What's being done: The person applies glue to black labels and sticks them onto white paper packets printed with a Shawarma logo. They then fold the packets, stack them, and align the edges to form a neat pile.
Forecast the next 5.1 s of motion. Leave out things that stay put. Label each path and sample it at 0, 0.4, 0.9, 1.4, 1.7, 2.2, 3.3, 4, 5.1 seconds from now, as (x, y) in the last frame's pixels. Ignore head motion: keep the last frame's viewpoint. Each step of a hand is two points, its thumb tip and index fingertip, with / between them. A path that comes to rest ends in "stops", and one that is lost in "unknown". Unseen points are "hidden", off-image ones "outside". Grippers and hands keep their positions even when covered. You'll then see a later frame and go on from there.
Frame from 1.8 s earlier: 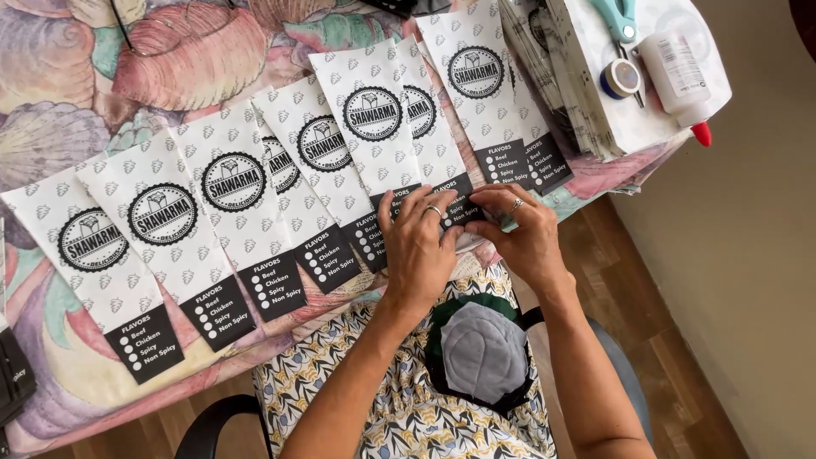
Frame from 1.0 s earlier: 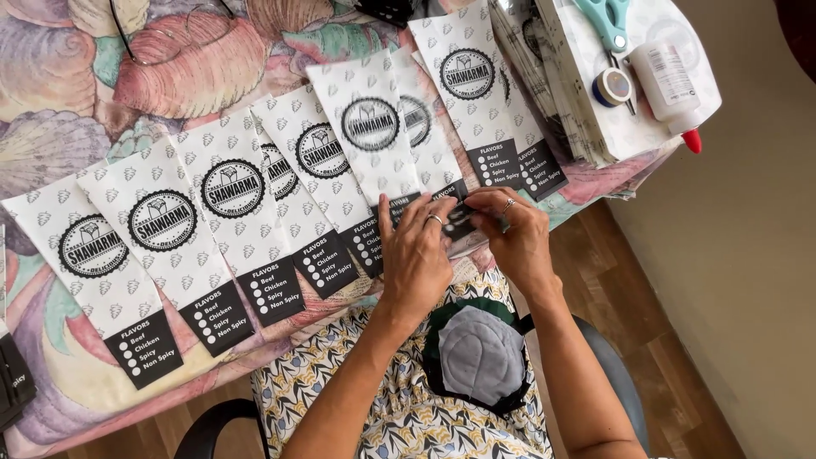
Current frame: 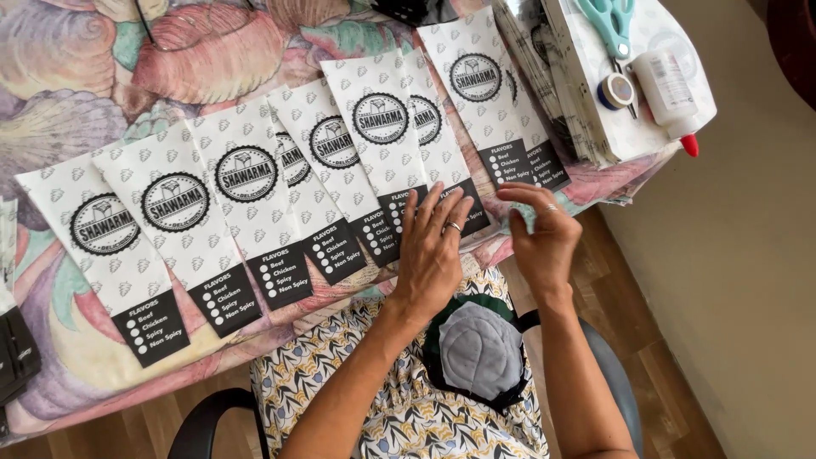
thin bundle of Shawarma paper packets: (329, 176) (329, 176) (329, 176) (313, 181) (341, 177) (329, 180) (320, 187) (293, 158) (301, 180)
left hand: (450, 235)/(466, 201) (473, 387)/(469, 339) (418, 368)/(466, 339) (174, 250)/(89, 227) (285, 218)/(219, 188) (293, 188)/(219, 183) (291, 216)/(242, 194) (298, 201)/(257, 191) (306, 205)/(284, 163)
right hand: (508, 209)/(496, 192) (481, 363)/(480, 326) (513, 310)/(513, 275) (459, 148)/(488, 112) (384, 209)/(406, 161) (376, 164)/(385, 110) (310, 214)/(338, 130) (285, 172)/(281, 163) (349, 219)/(366, 169)

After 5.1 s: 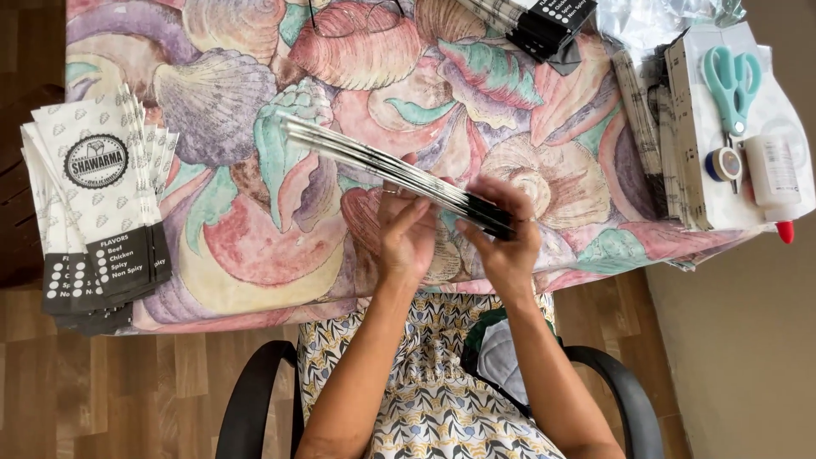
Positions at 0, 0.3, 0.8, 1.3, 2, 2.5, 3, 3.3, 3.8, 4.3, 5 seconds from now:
thin bundle of Shawarma paper packets: (398, 175) (420, 206) (433, 186) (444, 198) (446, 205) (436, 207) stops
left hand: (425, 201)/(409, 159) (359, 205)/(294, 146) (384, 204)/(347, 152) (386, 215)/(355, 160) (391, 218)/(360, 163) (392, 219)/(364, 167) stops
right hand: (453, 221)/(487, 183) (488, 220)/(513, 183) (550, 203)/(550, 200) (545, 195)/(564, 187) (569, 218)/(592, 197) (549, 214)/(555, 205) (541, 209)/(545, 202) (534, 225)/(541, 219) (532, 223)/(543, 216) (542, 213)/(546, 201) (539, 242)/(545, 234)

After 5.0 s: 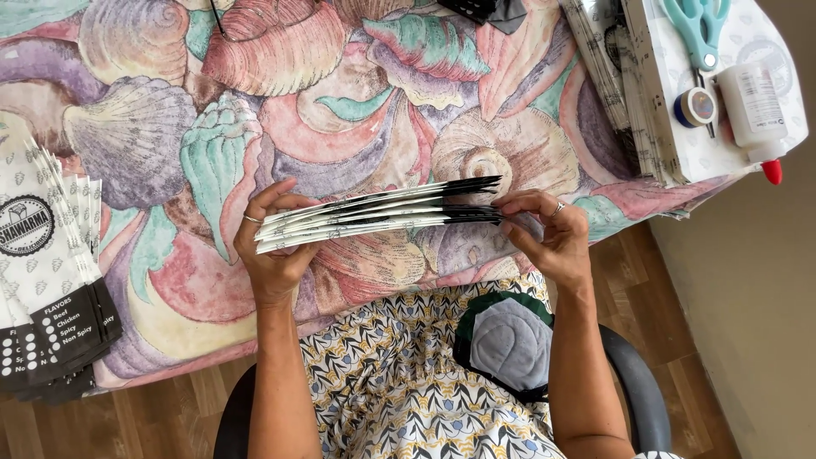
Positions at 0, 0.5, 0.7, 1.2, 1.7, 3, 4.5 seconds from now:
thin bundle of Shawarma paper packets: (377, 213) (381, 214) (381, 213) (379, 212) (380, 213) (381, 209) outside
left hand: (335, 228)/(295, 182) (337, 229)/(297, 181) (335, 228)/(295, 181) (334, 227)/(296, 181) (338, 226)/(298, 182) (328, 222)/(306, 192) (521, 451)/(518, 429)
right hand: (500, 224)/(504, 215) (500, 201)/(502, 200) (500, 203)/(504, 199) (493, 215)/(498, 215) (513, 198)/(509, 190) (483, 237)/(490, 170) (548, 458)/(553, 435)

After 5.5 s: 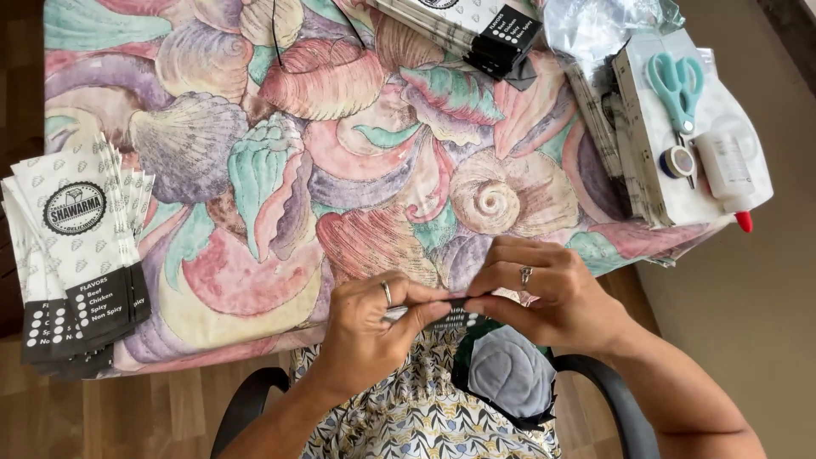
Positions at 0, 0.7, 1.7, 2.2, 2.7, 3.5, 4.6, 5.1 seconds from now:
thin bundle of Shawarma paper packets: (440, 316) (424, 240) outside hidden hidden hidden hidden hidden
fanned stack of Shawarma paper packets: (79, 252) (79, 252) (93, 246) (101, 239) (104, 248) (150, 240) (379, 177) (355, 136)
left hand: (447, 311)/(436, 305) (327, 292)/(331, 254) (144, 263)/(120, 229) (109, 247)/outside (127, 259)/(63, 294) (151, 269)/(93, 251) (418, 174)/(361, 179) (402, 198)/(378, 163)
right hand: (466, 308)/(470, 300) (527, 208)/(532, 192) outside outside (469, 45)/(499, 29) (471, 47)/(486, 4) (408, 196)/(446, 149) (422, 229)/(437, 149)

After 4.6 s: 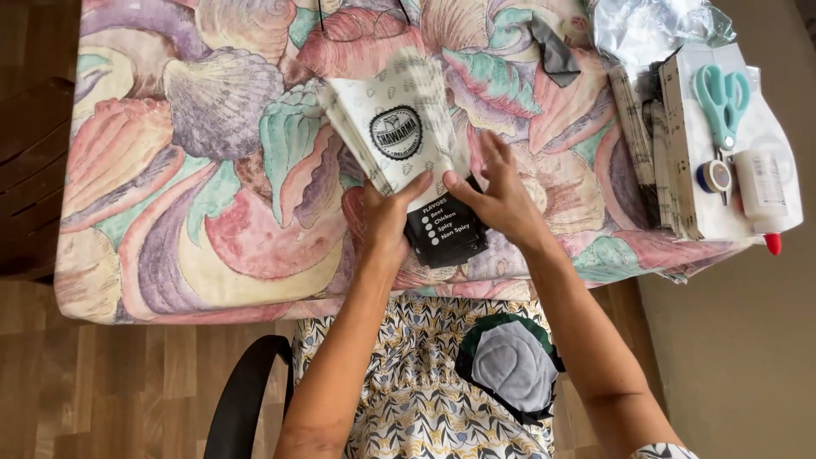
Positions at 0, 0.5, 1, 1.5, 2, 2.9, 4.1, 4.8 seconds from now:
fanned stack of Shawarma paper packets: (408, 156) (388, 112) (417, 178) (440, 191) (448, 194) (466, 190) (485, 171) (482, 179)
left hand: (454, 154)/(389, 155) (426, 180)/(405, 142) (377, 207)/(347, 134) (390, 214)/(342, 127) (374, 188)/(356, 129) (393, 190)/(365, 122) (406, 201)/(380, 120) (400, 210)/(386, 132)
right hand: (440, 176)/(480, 135) (448, 212)/(474, 133) (476, 224)/(475, 130) (422, 267)/(425, 150) (415, 278)/(422, 146) (532, 174)/(544, 123) (600, 155)/(547, 116) (575, 173)/(532, 145)

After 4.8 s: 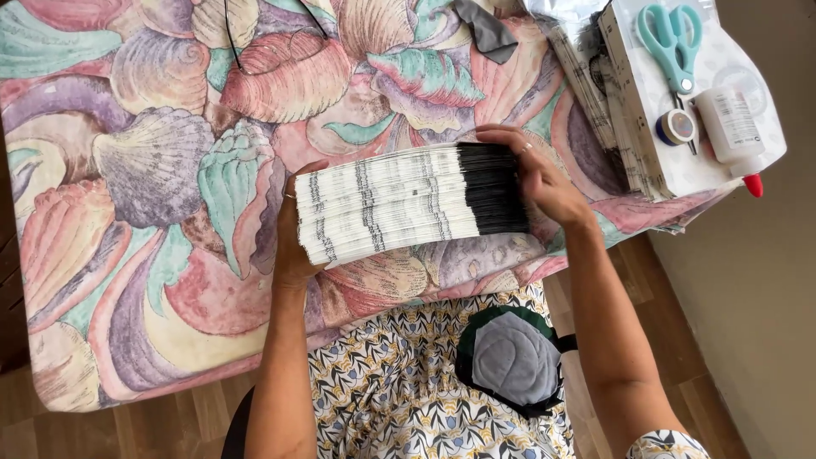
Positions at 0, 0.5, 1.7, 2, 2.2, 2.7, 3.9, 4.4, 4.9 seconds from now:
fanned stack of Shawarma paper packets: (411, 204) (412, 220) (425, 175) (420, 181) (420, 181) (426, 168) (420, 177) (422, 163) (414, 154)
left hand: (354, 239)/(319, 163) (346, 231)/(323, 203) (413, 203)/(401, 179) (391, 204)/(383, 191) (401, 211)/(369, 137) (441, 238)/(335, 129) (439, 234)/(348, 134) (440, 236)/(343, 129) (441, 232)/(339, 129)
right hand: (519, 167)/(475, 140) (495, 229)/(506, 177) (411, 212)/(434, 182) (411, 207)/(430, 190) (415, 206)/(429, 178) (419, 266)/(422, 222) (449, 53)/(447, 80) (427, 169)/(368, 5) (514, 265)/(481, 86)

